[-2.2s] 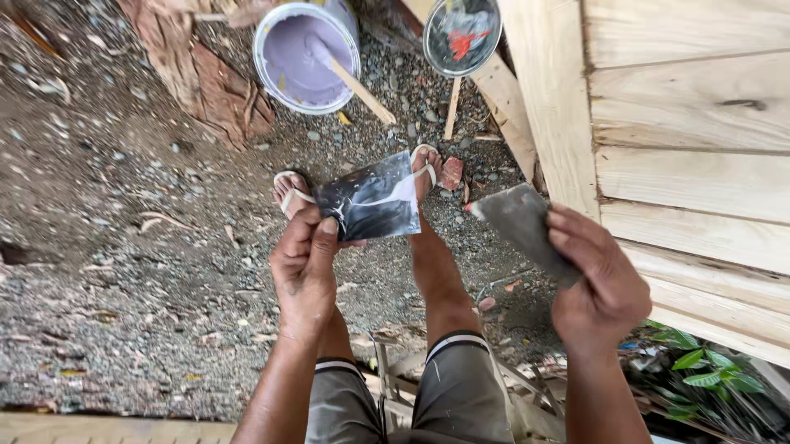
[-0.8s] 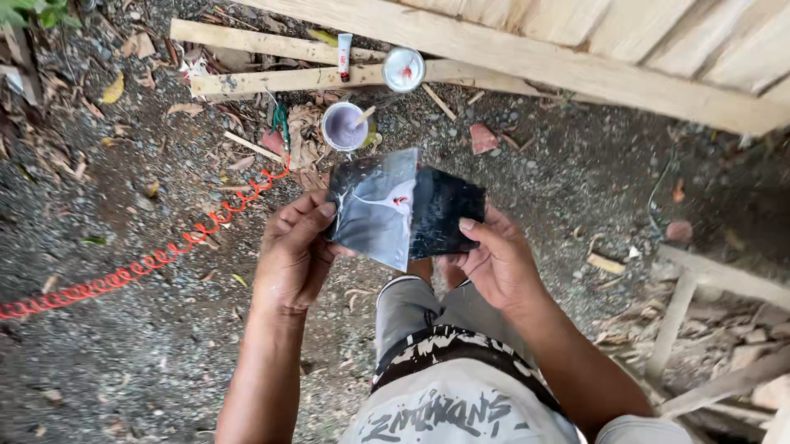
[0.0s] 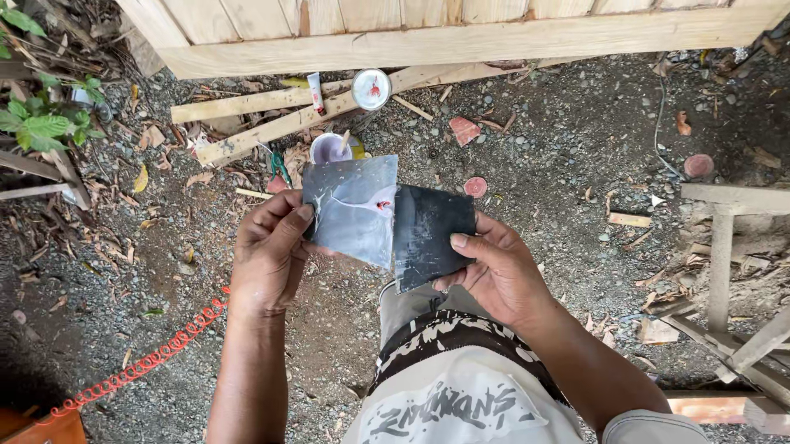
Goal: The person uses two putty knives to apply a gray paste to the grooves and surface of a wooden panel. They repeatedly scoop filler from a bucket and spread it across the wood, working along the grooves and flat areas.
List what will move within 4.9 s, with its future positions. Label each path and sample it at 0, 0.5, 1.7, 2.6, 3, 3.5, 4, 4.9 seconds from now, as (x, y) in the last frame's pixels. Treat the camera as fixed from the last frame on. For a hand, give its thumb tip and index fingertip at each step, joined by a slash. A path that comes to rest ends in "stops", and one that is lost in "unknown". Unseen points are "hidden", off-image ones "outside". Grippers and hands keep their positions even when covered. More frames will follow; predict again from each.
wide metal putty blade with filler blob: (352, 208) (343, 212) (405, 209) (400, 205) (415, 187) (526, 194) (727, 213) outside
dark metal putty blade: (434, 234) (437, 239) (543, 227) (513, 206) (493, 217) (614, 241) outside outside
left hand: (305, 211)/(316, 207) (293, 213)/(306, 208) (352, 207)/(365, 193) (354, 194)/(374, 188) (377, 171)/(394, 172) (485, 171)/(503, 171) (692, 180)/(703, 184) outside
right hand: (459, 240)/(444, 220) (461, 254)/(450, 235) (581, 241)/(583, 213) (531, 201)/(527, 142) (522, 257)/(492, 241) (645, 273)/(607, 253) outside outside

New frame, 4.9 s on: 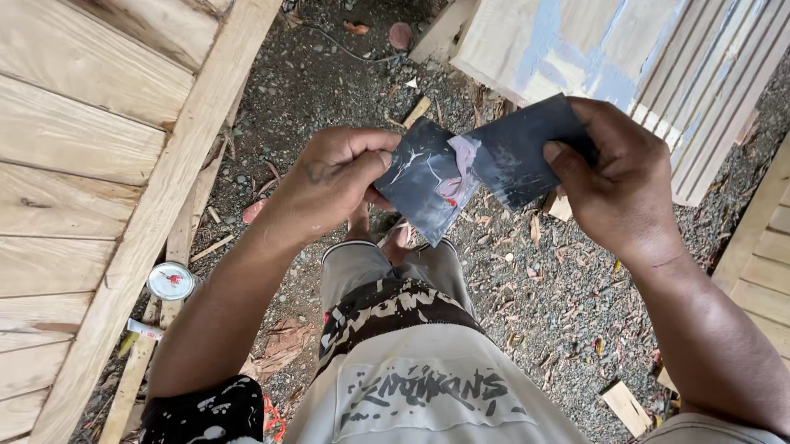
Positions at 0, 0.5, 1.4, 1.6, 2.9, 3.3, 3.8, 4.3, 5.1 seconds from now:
wide metal putty blade with filler blob: (426, 179) (460, 169) (499, 124) (501, 129) (560, 146) (565, 142) (627, 193) (653, 150) (668, 118)
dark metal putty blade: (528, 150) (533, 114) (616, 125) (589, 161) (607, 216) (646, 233) (714, 237) (710, 205) (725, 155)
left hand: (387, 158)/(406, 154) (432, 119)/(449, 121) (468, 92)/(483, 100) (476, 91)/(490, 95) (516, 130)/(530, 126) (533, 116)/(545, 119) (607, 166)/(610, 162) (638, 126)/(638, 126) (660, 89)/(660, 97)
right hand: (552, 148)/(554, 115) (563, 104)/(559, 68) (638, 125)/(646, 90) (611, 163)/(621, 130) (609, 250)/(608, 222) (669, 248)/(685, 232) (736, 238)/(750, 229) (721, 209)/(734, 195) (710, 171)/(719, 151)

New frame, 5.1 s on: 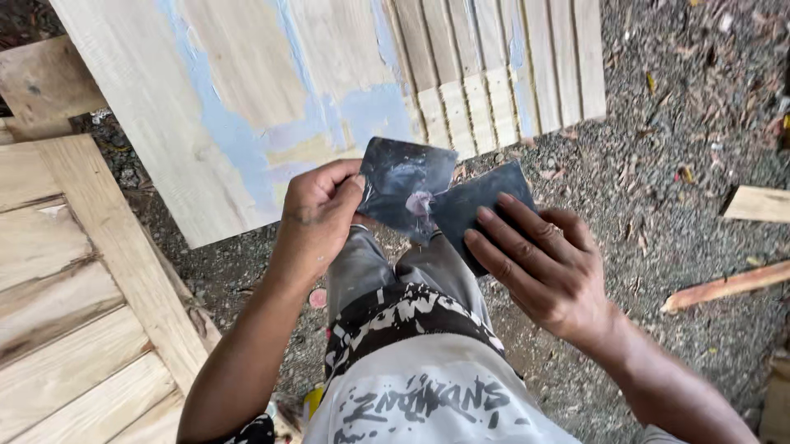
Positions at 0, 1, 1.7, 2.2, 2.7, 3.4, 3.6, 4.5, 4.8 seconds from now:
wide metal putty blade with filler blob: (405, 186) (513, 143) (514, 140) (511, 134) (516, 129) (494, 135) (503, 139) (507, 144) (483, 148)
dark metal putty blade: (484, 215) (566, 152) (570, 156) (581, 175) (580, 166) (622, 167) (609, 155) (570, 194) (622, 178)
left hand: (362, 174)/(379, 165) (478, 144)/(486, 129) (480, 135)/(492, 125) (473, 135)/(479, 124) (478, 142)/(489, 131) (457, 142)/(464, 128) (465, 135)/(474, 126) (466, 166)/(475, 155) (445, 160)/(455, 149)
right hand: (482, 243)/(463, 232) (607, 164)/(596, 147) (609, 167)/(596, 162) (598, 197)/(580, 183) (600, 205)/(590, 186) (639, 178)/(638, 161) (636, 154)/(638, 128) (589, 223)/(586, 200) (639, 188)/(639, 170)

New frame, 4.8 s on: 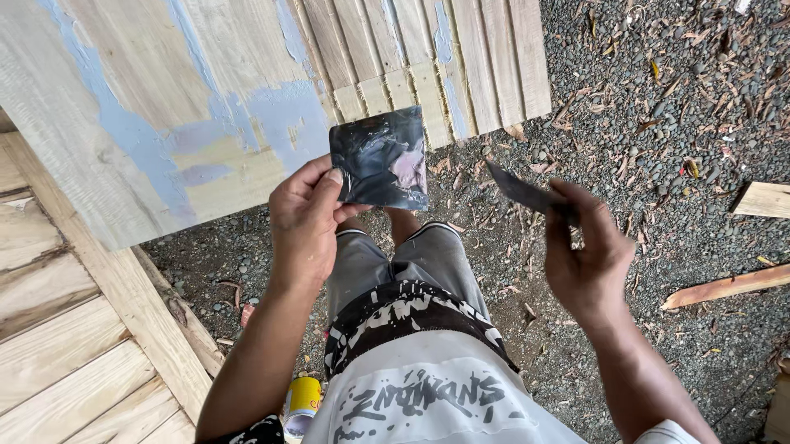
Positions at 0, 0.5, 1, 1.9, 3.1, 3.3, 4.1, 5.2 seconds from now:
wide metal putty blade with filler blob: (380, 159) (401, 174) (420, 161) (390, 62) outside outside outside outside
dark metal putty blade: (530, 194) (510, 186) (510, 187) (461, 142) (441, 26) (438, 18) outside outside
left hand: (336, 174)/(350, 161) (356, 171)/(367, 157) (377, 152)/(389, 141) (352, 39)/(375, 46) outside outside outside outside
right hand: (548, 206)/(546, 186) (525, 185)/(525, 160) (522, 186)/(521, 162) (481, 137)/(485, 121) (420, 49)/(428, 13) (419, 41)/(426, 3) (468, 4)/outside (408, 0)/outside

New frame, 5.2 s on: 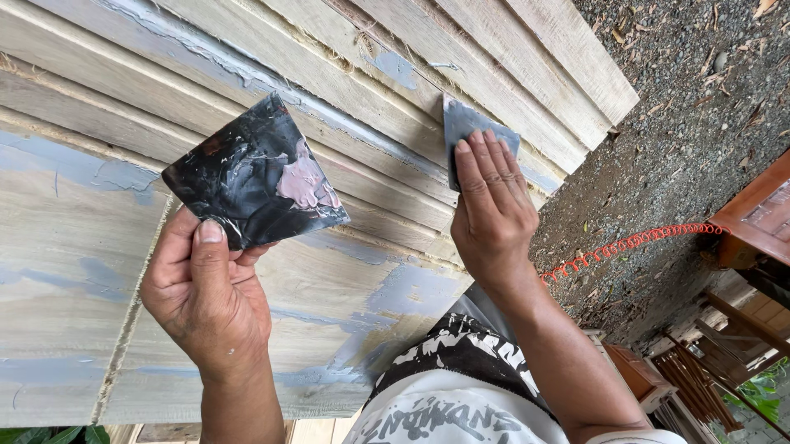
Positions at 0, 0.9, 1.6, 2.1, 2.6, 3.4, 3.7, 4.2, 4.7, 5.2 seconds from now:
wide metal putty blade with filler blob: (257, 175) (265, 181) (262, 193) (265, 228) (392, 392) (612, 306) (596, 339) (582, 338) (548, 327) (418, 301)
dark metal putty blade: (479, 141) (442, 126) (418, 116) (613, 184) (686, 283) (767, 393) (739, 409) (677, 384) (614, 355) (567, 237)
left hand: (208, 228)/(217, 203) (217, 235)/(224, 208) (214, 249)/(215, 214) (225, 288)/(229, 254) (356, 438)/(354, 416) (576, 328)/(578, 311) (571, 364)/(567, 346) (555, 363)/(551, 340) (524, 347)/(525, 327) (397, 337)/(399, 315)
right hand: (467, 174)/(456, 147) (430, 164)/(416, 128) (409, 153)/(390, 116) (631, 207)/(641, 198) unknown

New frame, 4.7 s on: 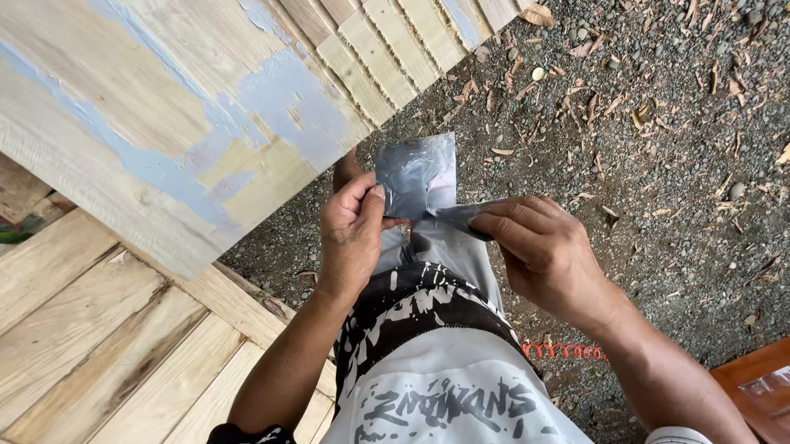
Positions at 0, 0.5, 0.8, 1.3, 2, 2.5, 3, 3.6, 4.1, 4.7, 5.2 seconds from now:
wide metal putty blade with filler blob: (416, 176) (274, 52) (250, 41) (234, 11) outside outside outside (282, 6) (265, 7) (216, 9) (199, 2)
dark metal putty blade: (473, 216) (458, 41) outside outside outside outside outside (338, 1) (294, 19) outside (354, 6)
left hand: (379, 186)/(392, 170) (231, 72)/(247, 58) (200, 56)/(215, 42) (179, 27)/(195, 16) (177, 9)/(194, 0) outside outside (235, 15)/(256, 2) (228, 31)/(246, 11) (169, 29)/(183, 14) (149, 21)/(163, 8)
right hand: (501, 236)/(477, 221) (473, 63)/(474, 38) (430, 29)/outside (407, 32)/outside (426, 25)/outside (415, 16)/outside (415, 21)/outside (365, 30)/outside (316, 67)/(290, 20) (373, 30)/outside (351, 46)/outside

